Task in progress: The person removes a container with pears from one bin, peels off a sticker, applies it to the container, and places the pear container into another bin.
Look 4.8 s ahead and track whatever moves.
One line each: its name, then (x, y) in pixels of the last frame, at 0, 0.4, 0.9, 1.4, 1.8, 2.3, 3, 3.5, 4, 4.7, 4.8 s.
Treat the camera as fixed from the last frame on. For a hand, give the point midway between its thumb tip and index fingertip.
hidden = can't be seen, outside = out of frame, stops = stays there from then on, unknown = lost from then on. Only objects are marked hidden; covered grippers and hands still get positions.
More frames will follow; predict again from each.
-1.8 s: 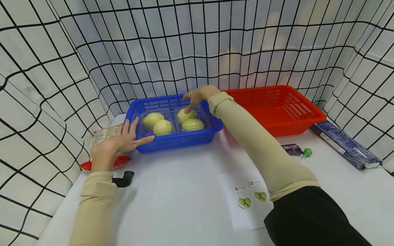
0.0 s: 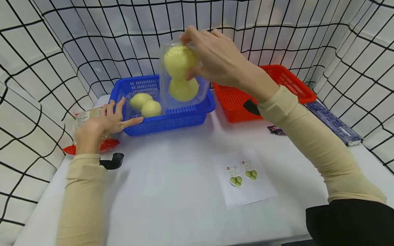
clear plastic container of pears: (182, 74) (194, 146) (202, 176) stops
pear label sticker: (235, 176) (235, 176) (235, 176) (235, 176) (235, 176) (235, 176) (245, 177) (209, 167) (205, 167) stops
left hand: (126, 108) (126, 108) (127, 109) (133, 107) (180, 141) (187, 154) (186, 153) (187, 151) (186, 151) (182, 145) (178, 134)
right hand: (177, 65) (186, 125) (185, 150) (194, 137) (221, 158) (224, 172) (233, 166) (198, 155) (191, 160) (197, 158) (197, 152)

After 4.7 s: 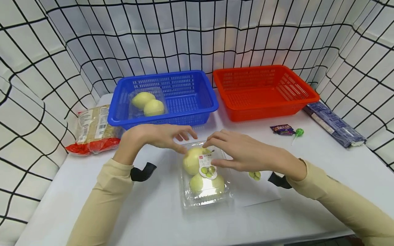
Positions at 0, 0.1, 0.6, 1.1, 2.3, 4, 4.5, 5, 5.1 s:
clear plastic container of pears: (204, 175) (204, 175) (204, 175) (207, 177) (286, 76) (275, 92) stops
pear label sticker: (207, 167) (207, 167) (207, 167) (211, 170) (292, 88) hidden hidden (284, 89) (284, 89)
left hand: (185, 144) (181, 133) (176, 122) stops
right hand: (200, 157) (200, 151) (184, 140) (188, 149) (293, 55) (260, 77) unknown

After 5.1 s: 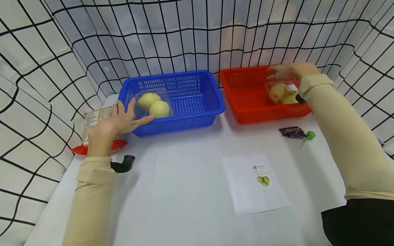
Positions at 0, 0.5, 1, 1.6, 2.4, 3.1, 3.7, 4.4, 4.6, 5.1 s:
clear plastic container of pears: (154, 105) (154, 105) (154, 105) (160, 104) (158, 92) (203, 69) (239, 167) (238, 187) stops
left hand: (137, 107) (138, 108) (140, 108) (139, 107) (136, 106) (136, 106) (137, 106) (140, 107) (144, 106) (216, 148)
right hand: (255, 76) (163, 76) (139, 94) (144, 93) (144, 80) (201, 58) (225, 140) (218, 156) (229, 149) (250, 166)

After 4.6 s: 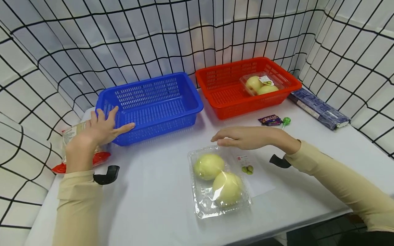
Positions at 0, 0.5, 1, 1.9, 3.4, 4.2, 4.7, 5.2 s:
clear plastic container of pears: (219, 180) (219, 180) (219, 180) (219, 180) (220, 180) (241, 100) (233, 67) (230, 86)
pear label sticker: (246, 165) (246, 165) (246, 164) (223, 171) (225, 169) (257, 112) (242, 76) (237, 87)
left hand: (120, 115) (193, 147) (205, 162) (203, 162) (174, 131) stops
right hand: (209, 145) (231, 159) (238, 159) (208, 157) (198, 155) (245, 81) (229, 51) (217, 70)

